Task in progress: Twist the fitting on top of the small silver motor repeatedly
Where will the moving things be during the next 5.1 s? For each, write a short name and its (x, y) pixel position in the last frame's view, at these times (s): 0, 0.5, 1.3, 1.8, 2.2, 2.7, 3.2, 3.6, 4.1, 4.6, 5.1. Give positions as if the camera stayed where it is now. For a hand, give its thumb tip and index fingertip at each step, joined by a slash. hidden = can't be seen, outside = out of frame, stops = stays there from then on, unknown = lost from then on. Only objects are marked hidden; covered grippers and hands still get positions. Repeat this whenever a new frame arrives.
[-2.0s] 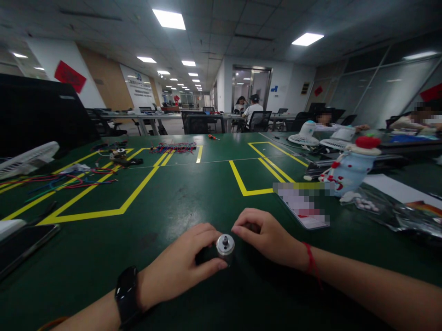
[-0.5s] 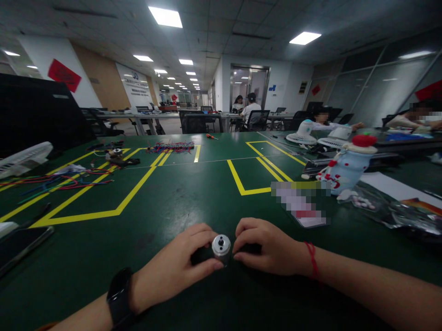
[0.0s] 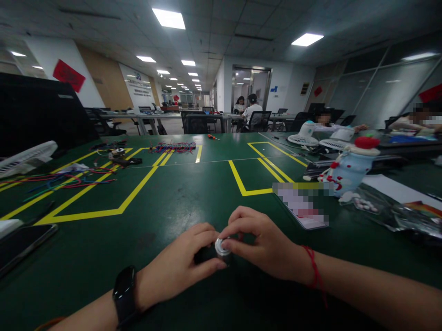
small dark metal ring fitting: (222, 242) (224, 242) (232, 252) (237, 257) (242, 256) (236, 235) (222, 243) (224, 243) (224, 243) (234, 242) (224, 244)
right hand: (224, 244)/(219, 240) (249, 205)/(235, 214) (221, 246)/(220, 243) (242, 266)/(238, 257) (261, 192)/(249, 206) (238, 240)/(237, 236) (229, 245)/(221, 244) (252, 201)/(244, 207) (237, 227)/(229, 223) (237, 245)/(234, 241) (248, 216)/(244, 218)

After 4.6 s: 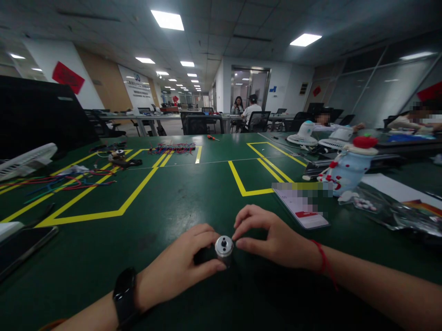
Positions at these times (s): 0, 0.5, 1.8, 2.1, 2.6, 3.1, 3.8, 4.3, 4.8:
small dark metal ring fitting: (234, 242) (224, 244) (224, 244) (224, 244) (223, 242) (239, 259) (243, 259) (223, 241) (224, 243)
right hand: (238, 246)/(234, 241) (248, 216)/(244, 218) (243, 212)/(242, 219) (244, 210)/(242, 217) (226, 248)/(225, 240) (246, 268)/(240, 262) (244, 236)/(245, 238) (227, 244)/(225, 239) (247, 203)/(245, 206)

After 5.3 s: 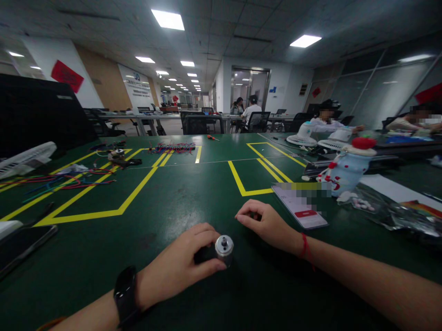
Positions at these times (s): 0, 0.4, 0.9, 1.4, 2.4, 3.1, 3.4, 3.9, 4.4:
small dark metal ring fitting: (224, 243) (224, 243) (224, 243) (224, 243) (224, 243) (224, 243) (224, 236) (238, 257) (240, 259)
right hand: (240, 218)/(238, 219) (233, 227)/(232, 224) (247, 262)/(237, 249) (247, 216)/(245, 215) (240, 213)/(237, 215) (234, 226)/(231, 220) (227, 239)/(225, 237) (242, 264)/(238, 258) (245, 221)/(245, 222)

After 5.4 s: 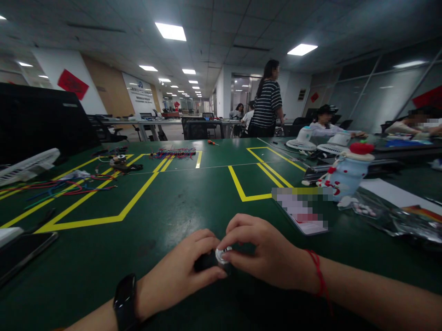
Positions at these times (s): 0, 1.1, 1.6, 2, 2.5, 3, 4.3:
small dark metal ring fitting: (240, 267) (240, 267) (235, 256) (239, 264) (239, 264) (223, 244) (224, 251)
right hand: (226, 256)/(219, 251) (237, 237)/(233, 231) (240, 259)/(236, 255) (242, 254)/(237, 249) (244, 247)/(242, 241) (230, 249)/(226, 244) (233, 240)/(228, 232)

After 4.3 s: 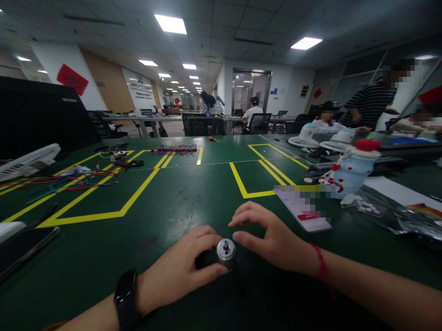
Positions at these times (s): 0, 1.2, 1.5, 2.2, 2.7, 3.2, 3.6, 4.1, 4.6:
small dark metal ring fitting: (226, 247) (226, 247) (241, 261) (226, 247) (226, 247) (226, 247) (227, 233) (241, 258) (224, 248)
right hand: (235, 237)/(230, 229) (247, 224)/(247, 226) (245, 268)/(243, 258) (237, 234)/(230, 229) (252, 207)/(251, 209) (232, 235)/(228, 228) (233, 234)/(230, 234) (245, 265)/(239, 259) (250, 225)/(252, 229)

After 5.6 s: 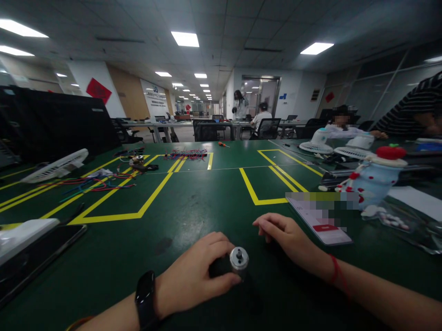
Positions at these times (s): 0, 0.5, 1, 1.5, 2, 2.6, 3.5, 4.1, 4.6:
small dark metal ring fitting: (239, 256) (239, 256) (254, 261) (259, 266) (253, 254) (240, 255) (239, 255) (239, 256) (239, 251)
right hand: (260, 220)/(254, 226) (252, 243)/(246, 243) (261, 264)/(257, 260) (267, 219)/(267, 223) (255, 260)/(254, 254) (260, 214)/(253, 201) (244, 260)/(238, 257) (254, 260)/(257, 262) (244, 254)/(241, 252)

